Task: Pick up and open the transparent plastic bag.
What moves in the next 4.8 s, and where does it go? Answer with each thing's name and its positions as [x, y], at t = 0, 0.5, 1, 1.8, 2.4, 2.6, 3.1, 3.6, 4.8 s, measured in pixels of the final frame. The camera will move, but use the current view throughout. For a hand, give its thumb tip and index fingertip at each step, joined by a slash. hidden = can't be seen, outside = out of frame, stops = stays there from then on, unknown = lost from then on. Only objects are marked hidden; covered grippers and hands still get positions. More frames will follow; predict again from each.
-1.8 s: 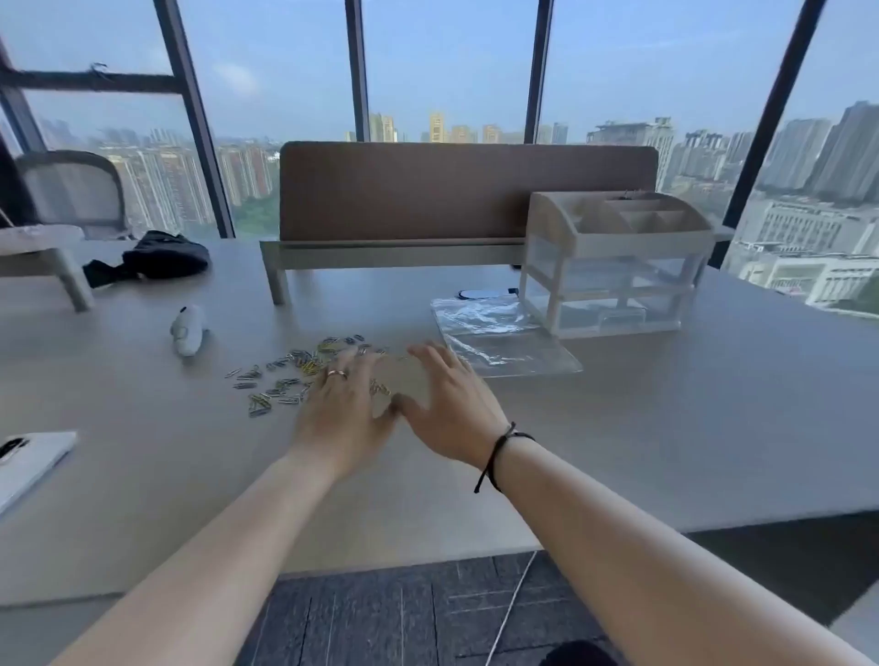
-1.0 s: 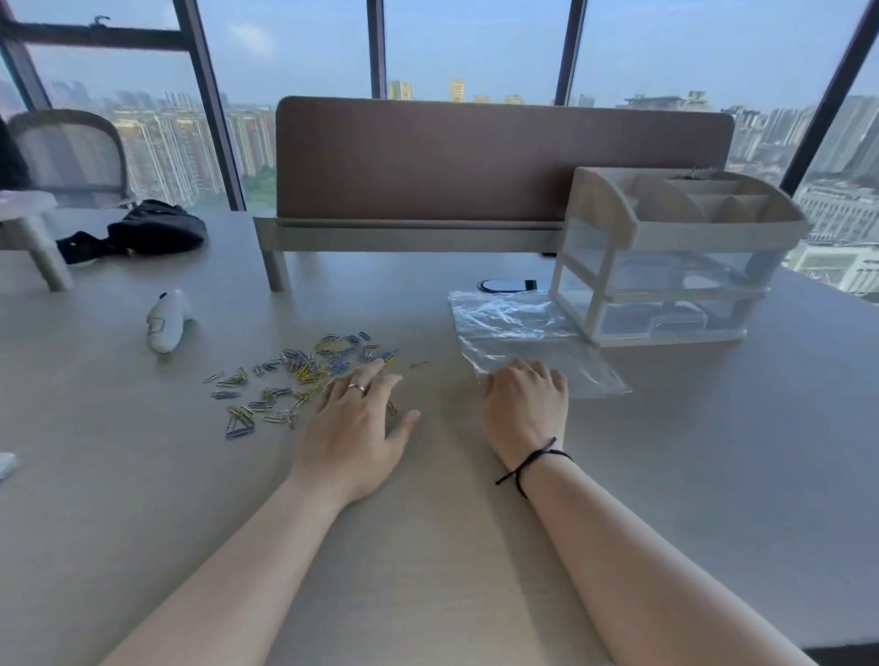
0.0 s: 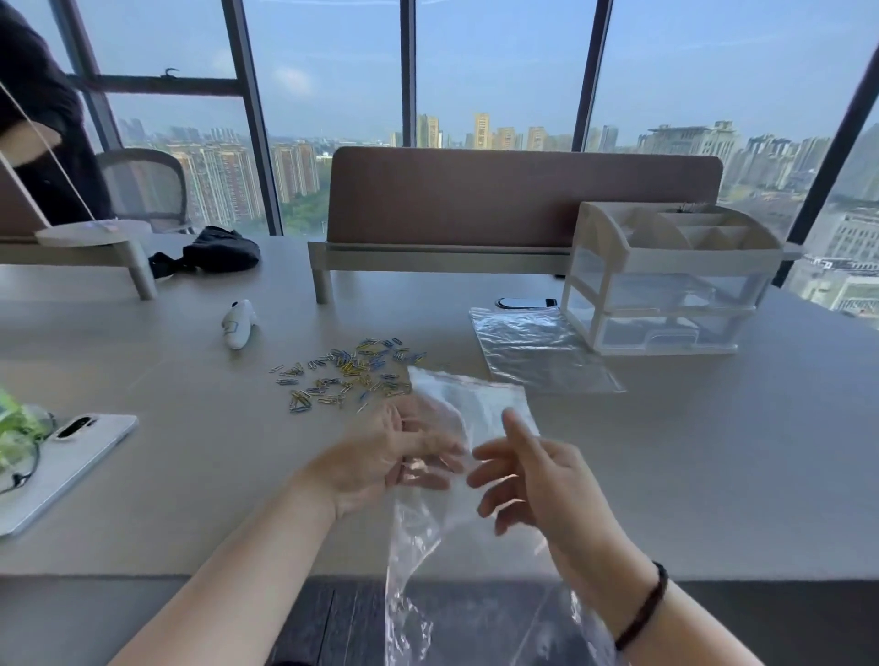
transparent zip plastic bag: [474, 536] outside outside outside outside outside outside outside outside
left hand: [457, 448]/[458, 440] [436, 516]/[451, 571] [428, 619]/[424, 622] [422, 585]/[360, 606] [408, 527]/[408, 555] [393, 524]/[389, 571] [379, 562]/[389, 570] [402, 597]/[396, 597] [280, 660]/[280, 637]
right hand: [504, 408]/[473, 462] [404, 523]/[423, 610] [385, 553]/[452, 612] [402, 549]/[396, 612] [400, 522]/[393, 578] [398, 524]/[385, 578] [371, 542]/[365, 612] [362, 530]/[389, 603] outside

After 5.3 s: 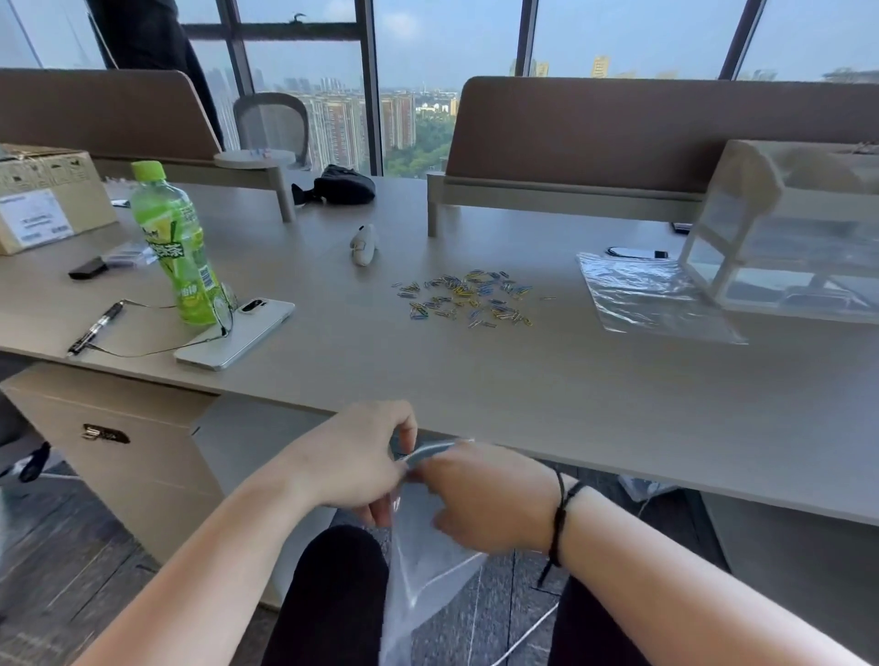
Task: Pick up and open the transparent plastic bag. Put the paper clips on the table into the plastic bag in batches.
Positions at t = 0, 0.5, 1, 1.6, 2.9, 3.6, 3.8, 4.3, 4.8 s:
transparent zip plastic bag: [426, 549] [422, 532] [429, 523] [431, 506] [451, 527] [445, 498] [440, 489] stops
bunch of colored paper clips: [501, 314] [501, 314] [501, 314] [501, 314] [501, 314] [495, 312] [486, 319] [451, 397] [444, 417]
left hand: [394, 459]/[408, 450] [353, 485]/[376, 489] [413, 519]/[398, 502] [401, 476]/[402, 475] [436, 510]/[432, 504] [430, 511]/[430, 511] [421, 515]/[419, 511] [424, 502]/[423, 504] [429, 491]/[426, 499]
right hand: [446, 502]/[427, 494] [448, 529]/[404, 485] [423, 496]/[415, 493] [492, 494]/[487, 514] [496, 484]/[491, 506] [478, 315]/[492, 305] [462, 334]/[467, 319] [456, 412]/[442, 409] [441, 363]/[424, 377]

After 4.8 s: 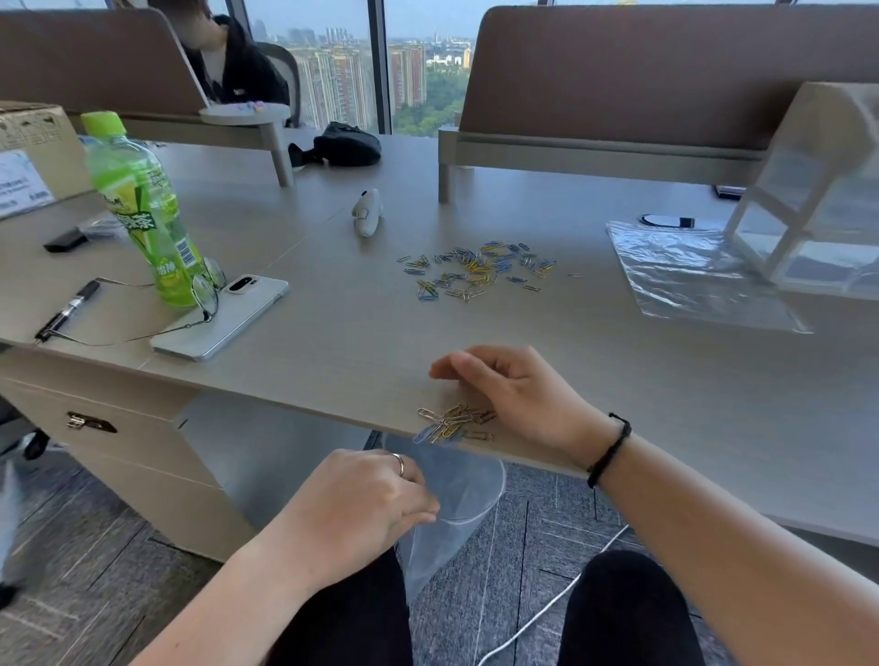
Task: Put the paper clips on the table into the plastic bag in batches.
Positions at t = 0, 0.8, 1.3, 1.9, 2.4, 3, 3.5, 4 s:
transparent zip plastic bag: [448, 511] [438, 534] [431, 543] [436, 523] [432, 512] [424, 520] [428, 529] [427, 531]
bunch of colored paper clips: [479, 273] [479, 273] [479, 273] [479, 273] [473, 276] [456, 373] [445, 410] [439, 412]
left hand: [438, 511]/[435, 516] [440, 529]/[436, 531] [436, 528]/[435, 532] [428, 516]/[426, 522] [417, 525]/[421, 526] [416, 520]/[417, 522] [425, 517]/[426, 520] [427, 513]/[426, 515]
right hand: [452, 359]/[432, 375] [429, 318]/[375, 385] [446, 315]/[376, 380] [522, 272]/[519, 277] [453, 288]/[470, 267] [438, 379]/[424, 376] [443, 362]/[423, 359] [411, 315]/[375, 374]

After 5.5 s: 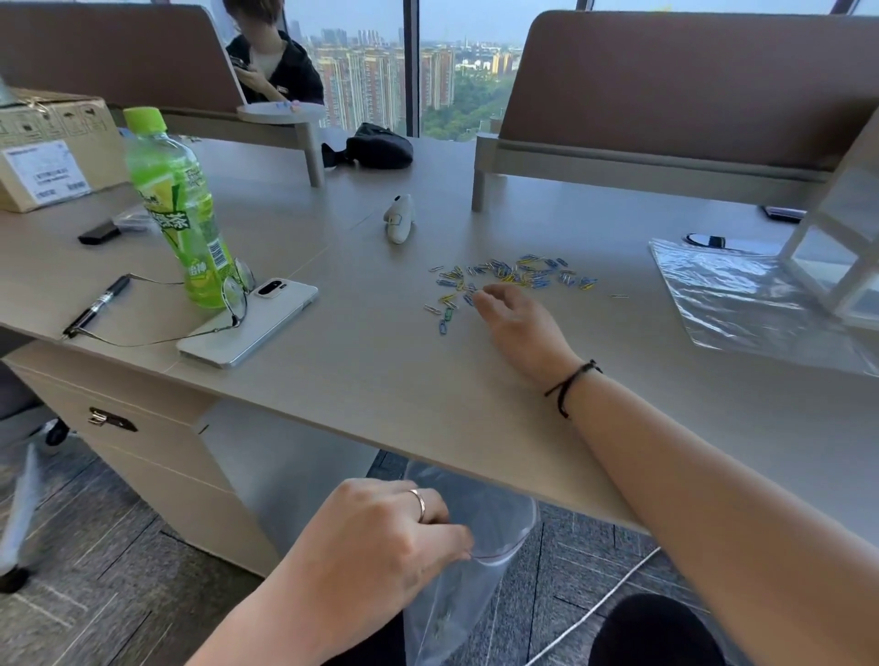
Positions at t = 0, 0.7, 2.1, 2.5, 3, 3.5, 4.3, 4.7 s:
transparent zip plastic bag: [464, 570] [443, 547] [462, 583] [457, 599] [460, 603] [458, 598] [471, 551] [482, 513]
bunch of colored paper clips: [452, 295] [439, 310] [483, 454] [474, 469] hidden hidden hidden hidden
left hand: [458, 552]/[465, 559] [442, 532]/[441, 538] [466, 563]/[463, 562] [468, 560]/[466, 550] [466, 556]/[464, 551] [462, 560]/[463, 555] [474, 525]/[475, 535] [451, 541]/[446, 556]
right hand: [476, 292]/[478, 293] [417, 294]/[413, 297] [468, 353]/[434, 391] [468, 340]/[410, 405] [458, 359]/[389, 430] [514, 312]/[488, 343] [554, 284]/[546, 296] [547, 261]/[586, 255]

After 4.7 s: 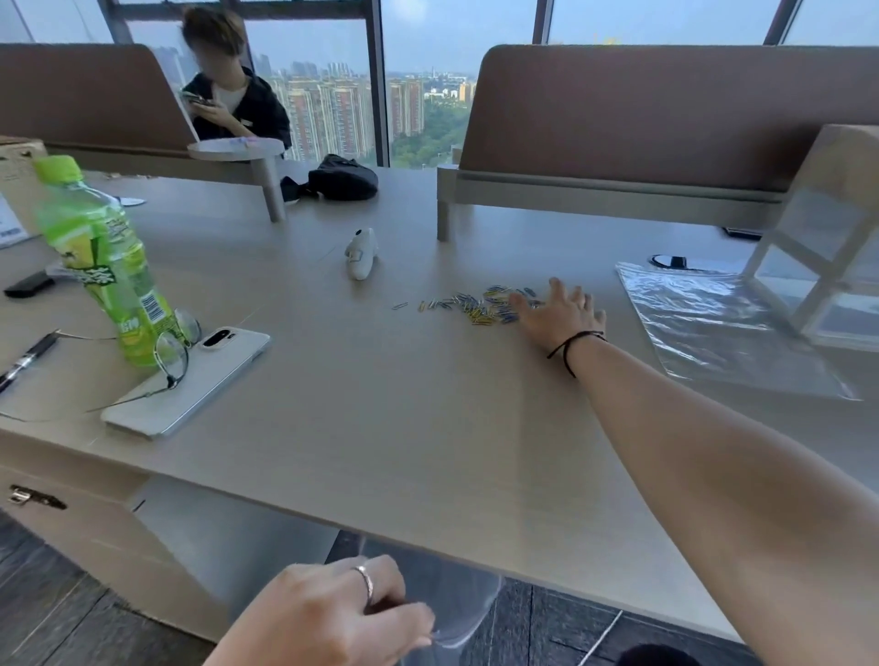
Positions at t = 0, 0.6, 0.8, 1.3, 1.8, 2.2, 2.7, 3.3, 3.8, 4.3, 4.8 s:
transparent zip plastic bag: [446, 604] [422, 570] [420, 579] [405, 611] [420, 645] outside outside outside outside outside outside
bunch of colored paper clips: [490, 305] [446, 304] [432, 310] [396, 325] [425, 393] [493, 467] [516, 487] stops
left hand: [411, 645]/outside [413, 605]/[371, 618] [405, 603]/[370, 618] [407, 594]/[396, 594] [422, 623]/[421, 617] outside outside outside outside outside outside
right hand: [513, 294]/[553, 285] [423, 285]/[441, 280] [391, 299]/[402, 288] [373, 326]/[363, 316] [392, 398]/[373, 387] [453, 471]/[431, 457] [554, 400]/[531, 390] outside outside/[557, 652] outside/[557, 650] outside/[562, 642]

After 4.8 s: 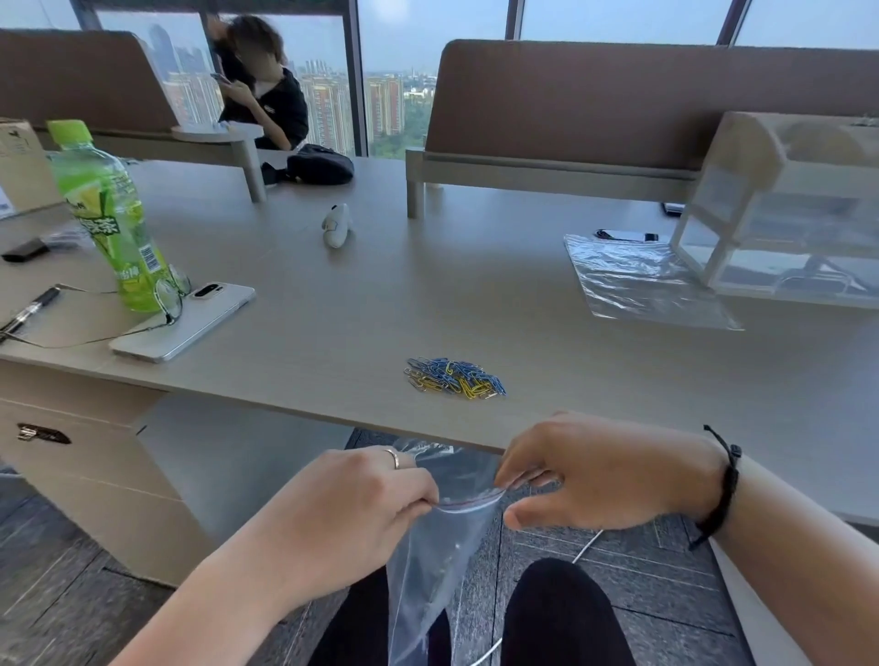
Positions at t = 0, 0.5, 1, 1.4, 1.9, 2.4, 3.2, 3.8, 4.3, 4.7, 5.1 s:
transparent zip plastic bag: [437, 542] [458, 557] [470, 565] [469, 566] [468, 563] [465, 563] [457, 556] [462, 558] [468, 563] stops
bunch of colored paper clips: [455, 378] [455, 378] [455, 378] [458, 380] [448, 398] [435, 387] [433, 394] [474, 402] [470, 408] stops
left hand: [425, 497]/[433, 508] [441, 511]/[446, 521] [450, 535]/[452, 543] [451, 528]/[455, 536] [450, 513]/[452, 520] [447, 510]/[451, 519] [440, 511]/[440, 519] [444, 513]/[446, 522] [453, 512]/[457, 519] stops
right hand: [497, 507]/[485, 481] [506, 511]/[500, 494] [465, 322]/[472, 359] [485, 313]/[457, 355] [465, 332]/[432, 398] [501, 309]/[459, 363] [396, 418]/[386, 388] [445, 413]/[429, 403] [535, 310]/[497, 342] [537, 323]/[497, 350] [497, 336]/[484, 330]

